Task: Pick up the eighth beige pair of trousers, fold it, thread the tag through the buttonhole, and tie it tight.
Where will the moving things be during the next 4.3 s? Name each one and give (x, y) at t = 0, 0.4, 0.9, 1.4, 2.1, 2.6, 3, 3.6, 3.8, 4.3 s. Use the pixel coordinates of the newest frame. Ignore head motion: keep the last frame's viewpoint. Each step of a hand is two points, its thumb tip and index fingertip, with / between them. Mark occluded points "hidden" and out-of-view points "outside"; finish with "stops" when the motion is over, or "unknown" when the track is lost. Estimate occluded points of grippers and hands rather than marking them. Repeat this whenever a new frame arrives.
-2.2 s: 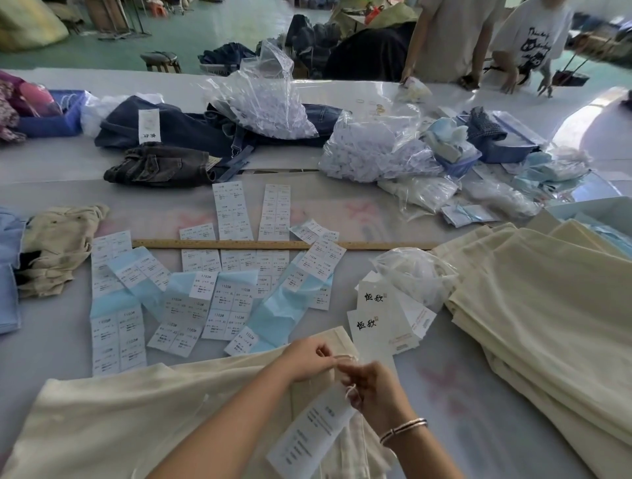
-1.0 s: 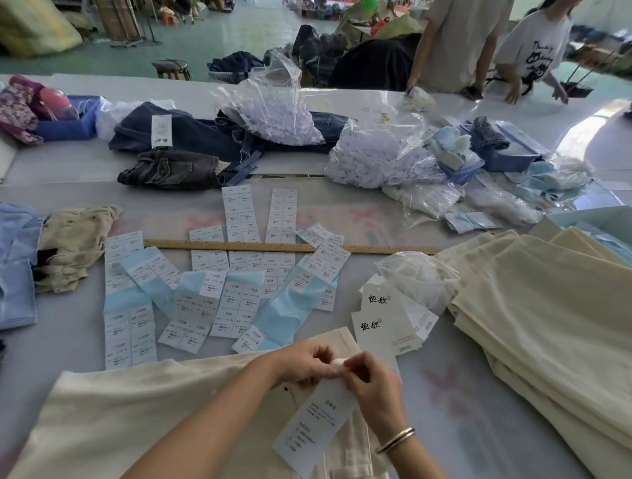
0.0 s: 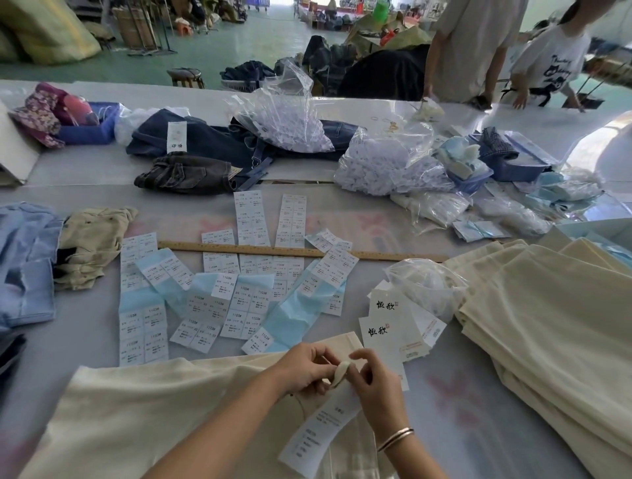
beige trousers: (217, 420) (216, 426) (216, 426) (216, 426) (216, 426) (216, 426) (216, 426) (215, 443) (212, 447) (188, 446)
white hang tag: (320, 428) (326, 406) (328, 407) (331, 412) (323, 417) (324, 414) (326, 417) (316, 410) (310, 418) (310, 418)
left hand: (345, 371)/(341, 368) (326, 349)/(327, 353) (347, 343)/(355, 351) (345, 351)/(356, 365) (347, 358)/(359, 374) (347, 357)/(357, 371) (349, 357)/(356, 371) (234, 391)/(229, 382) (199, 436)/(185, 444) (227, 381)/(229, 373)
right hand: (343, 368)/(348, 362) (372, 372)/(366, 357) (364, 355)/(357, 342) (359, 340)/(358, 330) (353, 356)/(347, 348) (351, 354)/(344, 347) (347, 357)/(341, 356) (334, 367)/(328, 364) (295, 386)/(289, 383) (256, 365)/(250, 368)

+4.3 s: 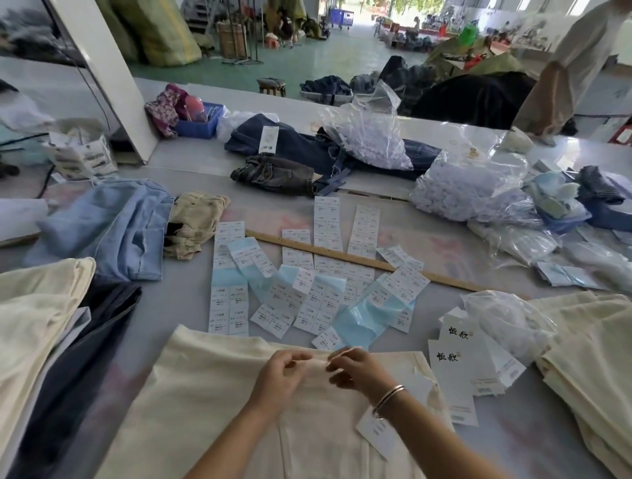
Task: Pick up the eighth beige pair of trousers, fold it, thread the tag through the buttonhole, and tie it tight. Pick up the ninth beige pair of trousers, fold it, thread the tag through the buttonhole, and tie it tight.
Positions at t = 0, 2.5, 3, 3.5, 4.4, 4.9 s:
beige trousers: (281, 415) hidden hidden outside stops
beige trousers: (35, 316) hidden hidden (211, 348) (288, 392) (265, 406)

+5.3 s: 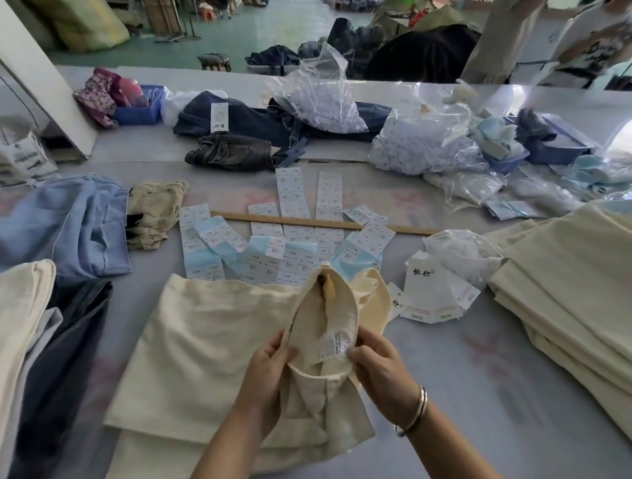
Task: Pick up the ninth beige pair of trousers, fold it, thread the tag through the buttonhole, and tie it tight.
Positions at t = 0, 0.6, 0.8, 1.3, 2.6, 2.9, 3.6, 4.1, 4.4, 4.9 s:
beige trousers: (247, 365) (247, 362) (251, 359) (270, 359) (265, 359) stops
white hang tag: (427, 288) (427, 288) (427, 288) (425, 287) (261, 299) (242, 298) (238, 290) (286, 306) (303, 318) (333, 326)
small white label sticker: hidden hidden hidden (277, 247) (277, 247) (281, 250) (326, 211) (290, 306) (305, 319) (333, 328)
left hand: (301, 348)/(313, 333) (305, 357)/(316, 334) (327, 357)/(330, 331) (332, 388)/(314, 331) (274, 285)/(271, 280) (259, 282)/(255, 277) (246, 269)/(242, 266) (273, 282)/(303, 284) (299, 301)/(314, 297) (334, 307)/(340, 304)
right hand: (345, 354)/(323, 327) (351, 355)/(330, 326) (377, 359)/(353, 337) (442, 328)/(435, 319) (278, 252)/(276, 248) (272, 259)/(271, 246) (332, 208)/(331, 208) (297, 301)/(291, 302) (305, 361)/(294, 322) (470, 258)/(465, 248)

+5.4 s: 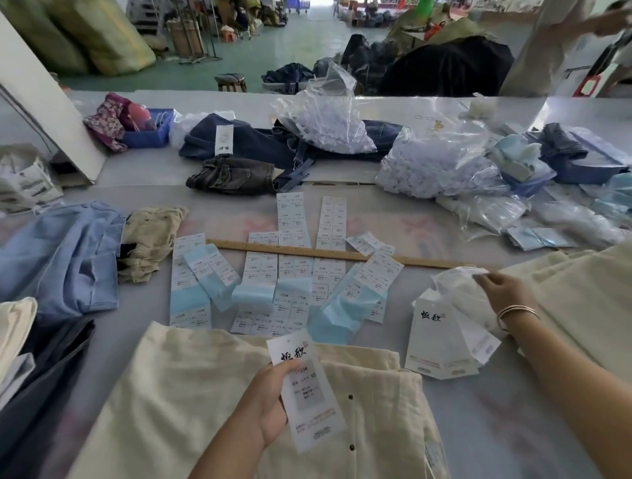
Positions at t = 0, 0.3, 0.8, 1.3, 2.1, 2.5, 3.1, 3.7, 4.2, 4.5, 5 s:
beige trousers: (252, 405) (252, 405) (252, 405) (252, 405) (252, 405) (252, 405) (252, 405) (252, 405) (252, 405) (248, 419) (250, 420)
white hang tag: (306, 390) (331, 397) (286, 430) (269, 444) (271, 458) (277, 457) outside outside (417, 470) (407, 433) (399, 434)
small white label sticker: (306, 389) (331, 395) (285, 428) hidden hidden hidden hidden hidden hidden hidden hidden
thin white tag string: (476, 277) (435, 262) (327, 354) (304, 378) (304, 391) (305, 396) (326, 415) (338, 429) (420, 388) (411, 372) (405, 373)
left hand: (304, 367)/(313, 363) (334, 354)/(352, 364) (300, 383)/(317, 390) (288, 382)/(303, 392) (297, 398)/(308, 406) (303, 395)/(300, 401) (327, 420)/(327, 427) (333, 433)/(335, 440) (380, 426)/(390, 422) (388, 355)/(386, 359) (400, 372)/(398, 379)
right hand: (473, 274)/(476, 279) (436, 263)/(420, 266) (325, 333)/(307, 331) (303, 385)/(292, 395) (303, 393)/(302, 401) (320, 404)/(293, 392) (327, 420)/(319, 411) (336, 435)/(331, 437) (425, 382)/(417, 381) (420, 360)/(420, 375) (402, 378)/(407, 389)

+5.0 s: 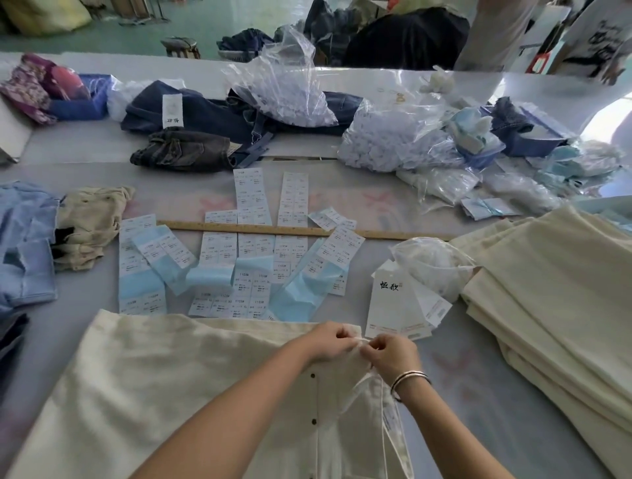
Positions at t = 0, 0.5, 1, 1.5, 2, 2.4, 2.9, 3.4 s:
beige trousers: (212, 400) (205, 406) (208, 406) (210, 410) stops
white hang tag: (357, 397) (339, 406) (330, 409) (332, 416) (359, 346) (329, 363) (339, 385) (336, 389)
thin white tag string: (363, 341) (348, 344) (339, 344) (338, 346) (349, 336) (361, 322) (363, 324) (360, 335)
left hand: (359, 340)/(356, 347) (349, 341)/(354, 346) (339, 342)/(347, 345) (340, 338)/(342, 344) (329, 316)/(337, 322) (351, 313)/(356, 321) (355, 315)/(363, 313) (356, 332)/(361, 310)
right hand: (360, 346)/(365, 355) (349, 347)/(350, 350) (345, 336)/(348, 344) (340, 342)/(343, 354) (381, 335)/(372, 323) (374, 335)/(367, 325) (370, 331)/(363, 313) (371, 332)/(365, 325)

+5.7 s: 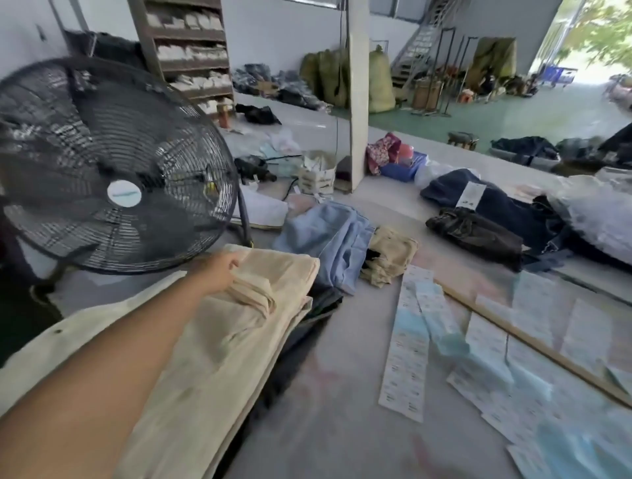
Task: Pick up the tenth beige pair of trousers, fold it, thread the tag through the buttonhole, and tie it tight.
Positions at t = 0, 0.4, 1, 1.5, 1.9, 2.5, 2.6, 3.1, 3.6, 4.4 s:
beige trousers: hidden hidden hidden (464, 425) outside outside outside outside outside outside

